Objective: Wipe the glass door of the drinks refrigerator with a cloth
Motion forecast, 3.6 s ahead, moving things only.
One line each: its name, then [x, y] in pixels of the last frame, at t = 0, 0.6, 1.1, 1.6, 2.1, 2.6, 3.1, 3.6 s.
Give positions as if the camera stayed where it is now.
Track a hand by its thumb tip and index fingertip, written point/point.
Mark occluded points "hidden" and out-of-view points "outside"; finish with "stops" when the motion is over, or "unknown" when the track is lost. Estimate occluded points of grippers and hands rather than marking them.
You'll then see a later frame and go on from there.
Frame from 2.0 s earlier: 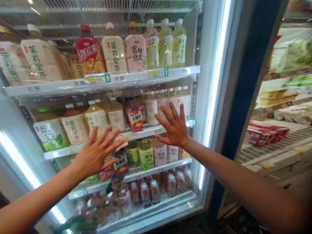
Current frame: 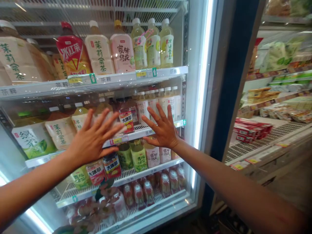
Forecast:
small white wiping cloth: [108, 125] [58, 122] [76, 119] [104, 120] [123, 128] [110, 121] [56, 94] [16, 47]
left hand: [118, 150]/[123, 125] [80, 151]/[79, 127] [88, 143]/[82, 118] [114, 145]/[120, 120] [129, 148]/[140, 125] [116, 136]/[125, 113] [80, 121]/[73, 91] [59, 88]/[36, 44]
right hand: [142, 138]/[141, 116] [141, 139]/[140, 119] [142, 138]/[141, 119] [142, 137]/[143, 117] [142, 137]/[143, 115] [142, 138]/[144, 117] [140, 135]/[136, 114] [119, 98]/[101, 63]

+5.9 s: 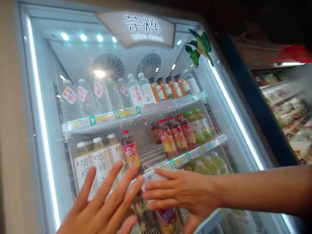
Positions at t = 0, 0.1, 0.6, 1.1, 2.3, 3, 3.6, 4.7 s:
small white wiping cloth: [152, 183] [151, 161] [156, 92] [176, 116] [203, 95] [192, 152] [197, 138] [196, 135]
left hand: [133, 220]/[145, 186] [141, 198]/[146, 161] [148, 125]/[142, 97] [165, 122]/[158, 98] [183, 118]/[176, 99] [178, 167]/[175, 143] stops
right hand: [185, 232]/[145, 194] [172, 208]/[141, 176] [154, 124]/[140, 93] [183, 139]/[160, 111] [194, 118]/[190, 88] [189, 193]/[178, 145] [187, 176]/[192, 137] [184, 166]/[191, 133]

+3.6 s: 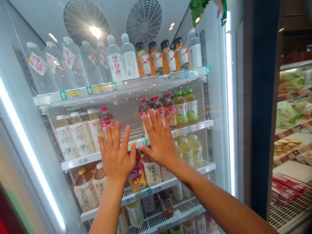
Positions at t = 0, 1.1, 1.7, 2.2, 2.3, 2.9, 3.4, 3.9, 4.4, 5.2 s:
small white wiping cloth: [154, 123] [155, 119] [163, 132] [169, 141] [169, 140] [204, 117] [165, 132] [147, 163] [149, 148] [158, 157]
right hand: [136, 153]/[147, 121] [137, 145]/[149, 117] [144, 149]/[156, 124] [151, 154]/[161, 130] [154, 155]/[162, 130] [183, 129]/[200, 107] [151, 155]/[159, 126] [138, 184]/[132, 154] [136, 170]/[132, 142] [147, 169]/[149, 150]

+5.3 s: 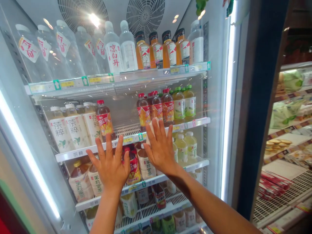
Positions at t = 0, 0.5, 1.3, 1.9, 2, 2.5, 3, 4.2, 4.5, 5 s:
small white wiping cloth: [156, 132] [166, 131] [174, 130] [146, 138] [144, 149] [119, 135] [128, 70] [176, 78] [188, 66] [164, 91]
right hand: [144, 146]/[148, 128] [150, 148]/[160, 126] [155, 144]/[167, 123] [129, 155]/[135, 130] [129, 164]/[131, 139] [119, 160]/[105, 137] [114, 108]/[112, 72] [156, 108]/[165, 67] [163, 101]/[173, 60] [156, 118]/[156, 80]

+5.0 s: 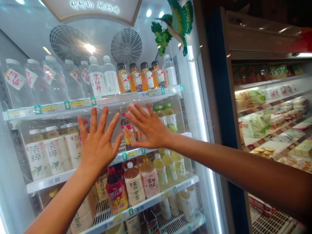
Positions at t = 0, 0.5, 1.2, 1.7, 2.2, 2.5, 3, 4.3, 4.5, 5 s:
small white wiping cloth: [136, 116] [106, 123] [68, 150] [76, 143] [125, 111] [139, 117] [164, 115] [100, 135] [92, 136] [96, 124]
left hand: [122, 134]/[120, 112] [91, 141]/[85, 118] [52, 159]/[33, 137] [59, 161]/[43, 138] [91, 162]/[84, 141] unknown
right hand: [132, 140]/[128, 107] [106, 152]/[90, 122] [74, 177]/[50, 149] [76, 178]/[61, 146] [109, 143]/[111, 110] [127, 144]/[127, 115] [148, 134]/[158, 108] [90, 170]/[84, 133] [83, 171]/[74, 138] [82, 161]/[79, 128]

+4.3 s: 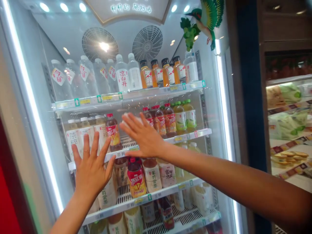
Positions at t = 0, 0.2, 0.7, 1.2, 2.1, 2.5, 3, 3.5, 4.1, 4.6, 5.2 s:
small white wiping cloth: [133, 124] [126, 124] [129, 114] [153, 149] [160, 154] [167, 153] [166, 176] [154, 165] [190, 165] [207, 164] [130, 114]
left hand: [113, 155]/[110, 138] [101, 159]/[96, 141] [102, 160]/[98, 142] [122, 164]/[122, 146] [135, 180]/[133, 162] [145, 181]/[142, 163] [146, 185]/[146, 170] [136, 190]/[134, 176] [162, 180]/[163, 165] [174, 173]/[178, 157] [101, 154]/[95, 136]
right hand: [125, 153]/[120, 121] [119, 153]/[112, 125] [118, 145]/[116, 117] [151, 172]/[144, 146] [160, 170]/[153, 152] [157, 174]/[157, 146] [150, 189]/[153, 165] [141, 182]/[144, 160] [176, 174]/[183, 157] [194, 169]/[200, 150] [118, 139]/[119, 113]

